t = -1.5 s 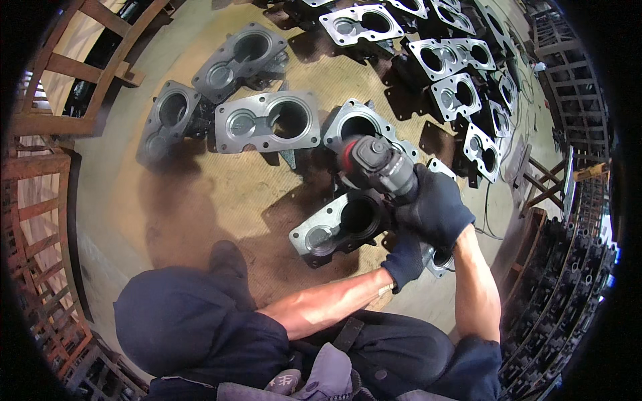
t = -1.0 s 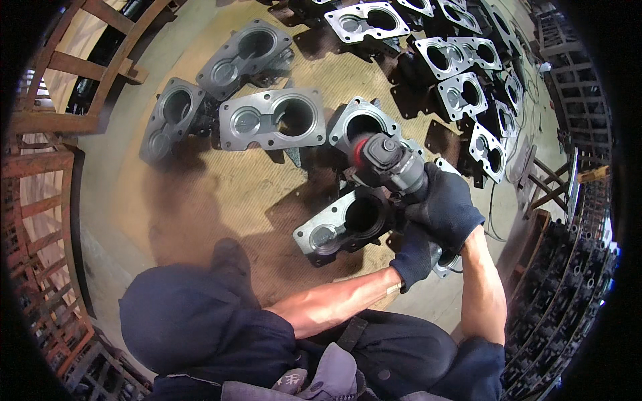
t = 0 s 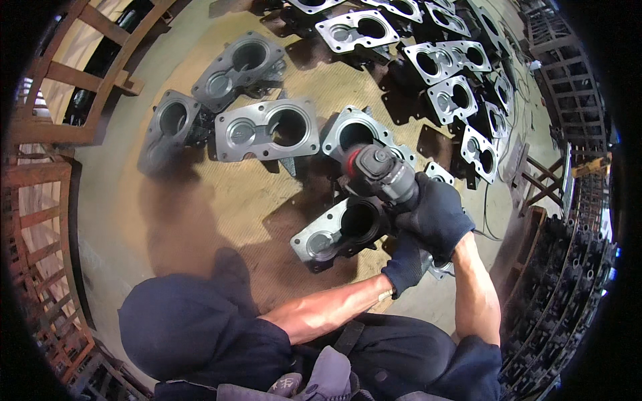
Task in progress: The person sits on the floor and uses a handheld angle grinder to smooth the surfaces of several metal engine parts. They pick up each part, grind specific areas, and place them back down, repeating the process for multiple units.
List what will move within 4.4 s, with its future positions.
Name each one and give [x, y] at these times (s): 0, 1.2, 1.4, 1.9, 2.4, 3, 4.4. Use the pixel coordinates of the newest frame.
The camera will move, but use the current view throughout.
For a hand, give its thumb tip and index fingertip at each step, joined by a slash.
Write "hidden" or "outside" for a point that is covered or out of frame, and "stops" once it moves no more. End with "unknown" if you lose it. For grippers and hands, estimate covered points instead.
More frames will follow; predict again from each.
angle grinder with red collar: [400, 189] [406, 193] [403, 193] [430, 221] [431, 172] [395, 160] [404, 165]
left hand: [432, 240]/[433, 223] [434, 241]/[441, 231] [430, 239]/[439, 231] [442, 253]/[448, 244] [448, 226]/[453, 213] [413, 201]/[423, 191] [416, 232]/[416, 216]
right hand: [397, 216]/[409, 189] [412, 221]/[423, 196] [408, 220]/[420, 193] [423, 244]/[440, 222] [431, 195]/[438, 177] [392, 185]/[400, 158] [389, 192]/[395, 176]

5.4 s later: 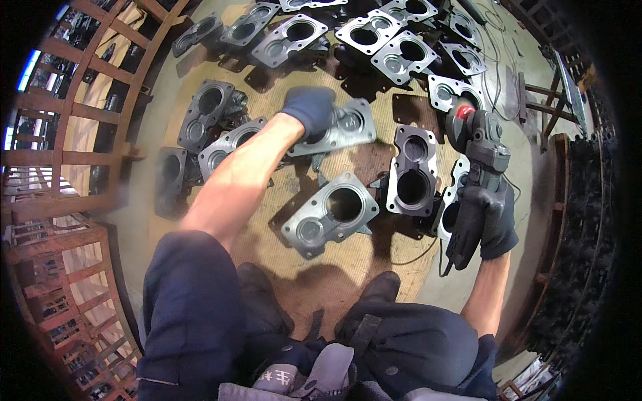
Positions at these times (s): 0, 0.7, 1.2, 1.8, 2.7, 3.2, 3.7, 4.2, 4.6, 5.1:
angle grinder with red collar: [485, 176] [439, 140] [401, 151] [381, 147] [386, 142] [420, 199] [365, 218] [378, 217] [370, 211] [355, 236]
left hand: [340, 112]/[324, 106] [308, 130]/[310, 150] [449, 227]/[440, 202] [435, 203]/[430, 180] [439, 197]/[436, 177] [465, 248]/[465, 222] [426, 255]/[429, 235] [422, 243]/[427, 229] [421, 242]/[428, 223] [408, 258]/[415, 245]
right hand: [472, 189]/[470, 178] [425, 165]/[425, 146] [398, 188]/[393, 171] [380, 169]/[386, 154] [385, 171]/[385, 156] [412, 228]/[421, 202] [373, 248]/[371, 218] [374, 249]/[377, 219] [372, 244]/[373, 212] [352, 270]/[351, 237]

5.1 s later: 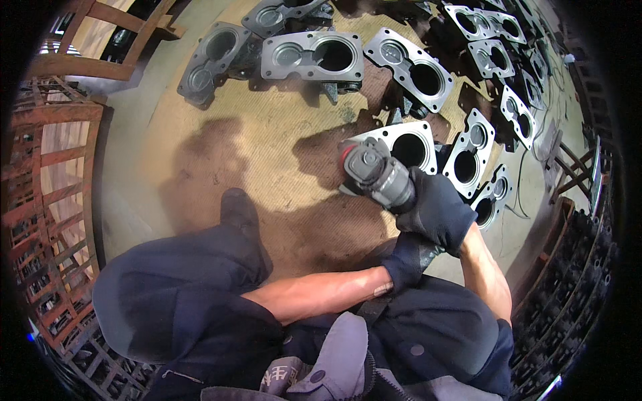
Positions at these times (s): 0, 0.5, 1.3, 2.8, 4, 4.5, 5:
angle grinder with red collar: [395, 189] [401, 180] [402, 212] [403, 214] [408, 237] [512, 220] [507, 196]
metal engine casting with machined flange: [387, 157] [387, 157] [387, 157] [387, 157] [387, 157] [395, 165] [364, 164]
left hand: [429, 232]/[437, 223] [432, 224]/[442, 215] [424, 269]/[434, 258] [431, 261]/[440, 253] [443, 282]/[446, 269] [412, 147]/[424, 137] [355, 145]/[337, 139]
right hand: [398, 220]/[403, 187] [400, 217]/[410, 187] [403, 239]/[412, 211] [404, 239]/[413, 210] [399, 260]/[415, 228] [497, 223]/[498, 209] [491, 206]/[493, 185]

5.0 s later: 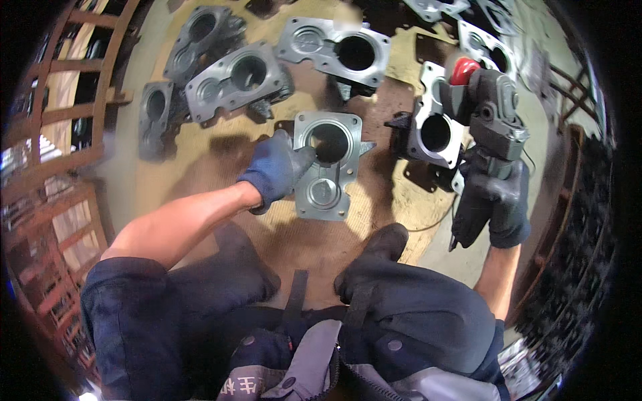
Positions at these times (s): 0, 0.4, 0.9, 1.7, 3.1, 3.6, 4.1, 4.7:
angle grinder with red collar: [492, 160] [457, 91] [455, 162] [423, 179] [369, 128] [366, 124] [373, 137] [351, 151]
metal engine casting with machined flange: [326, 165] [315, 176] [319, 167] stops
left hand: [309, 151]/[292, 148] [291, 178]/[293, 188] [451, 233]/[443, 211] [461, 234]/[464, 222] [431, 184]/[432, 167] [431, 179]/[430, 163] [438, 195]/[433, 164] [430, 193]/[420, 165]
right hand: [473, 178]/[473, 150] [448, 117]/[437, 88] [435, 195]/[437, 156] [419, 223]/[421, 184] [372, 167]/[367, 130] [364, 167]/[360, 132] [360, 181]/[358, 140] [341, 192]/[345, 154]

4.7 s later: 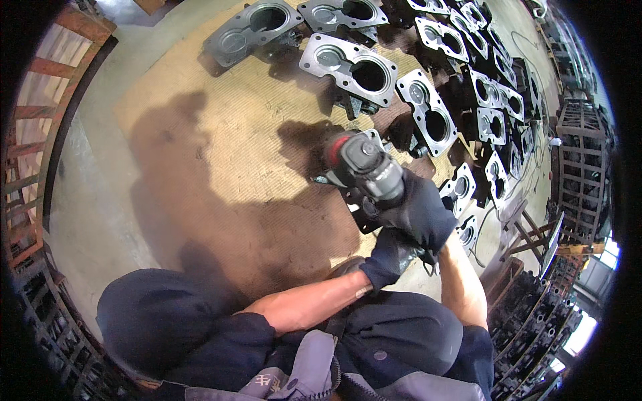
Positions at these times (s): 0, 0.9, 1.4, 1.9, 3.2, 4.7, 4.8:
angle grinder with red collar: [386, 184] [364, 179] [374, 197] [391, 185] [440, 218] [396, 170] [382, 177]
metal engine casting with machined flange: [362, 183] [362, 183] [362, 183] [362, 183] [356, 173] [344, 179] [344, 179]
left hand: [420, 245]/[421, 222] [405, 240]/[404, 223] [398, 240]/[410, 229] [419, 240]/[422, 227] [323, 159]/[301, 163] [413, 239]/[421, 215] [416, 237]/[419, 214]
right hand: [376, 209]/[387, 184] [360, 210]/[372, 181] [371, 232]/[385, 202] [385, 214]/[393, 188] [422, 233]/[428, 215] [386, 201]/[393, 179] [379, 208]/[384, 185]

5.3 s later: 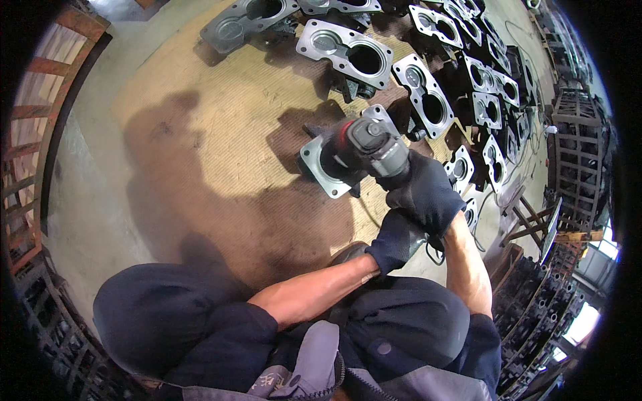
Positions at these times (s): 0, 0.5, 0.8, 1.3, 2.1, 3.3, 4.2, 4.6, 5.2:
angle grinder with red collar: [391, 164] [417, 157] [439, 175] [465, 191] [427, 162] [402, 148] [416, 147] [412, 154] [395, 156]
metal engine casting with machined flange: [349, 152] [349, 152] [349, 152] [367, 144] [340, 156] stops
left hand: [428, 223]/[429, 206] [435, 231]/[430, 206] [403, 203]/[397, 181] [337, 143]/[329, 129] [437, 236]/[436, 213] [440, 205]/[443, 194] [436, 216]/[437, 204] [436, 220]/[434, 200] [438, 213]/[439, 199]
right hand: [394, 195]/[398, 170] [398, 184]/[407, 164] [419, 192]/[423, 171] [448, 205]/[450, 190] [412, 189]/[419, 164] [408, 175]/[410, 152] [410, 178]/[415, 156] [407, 183]/[409, 161] [406, 186]/[410, 164]

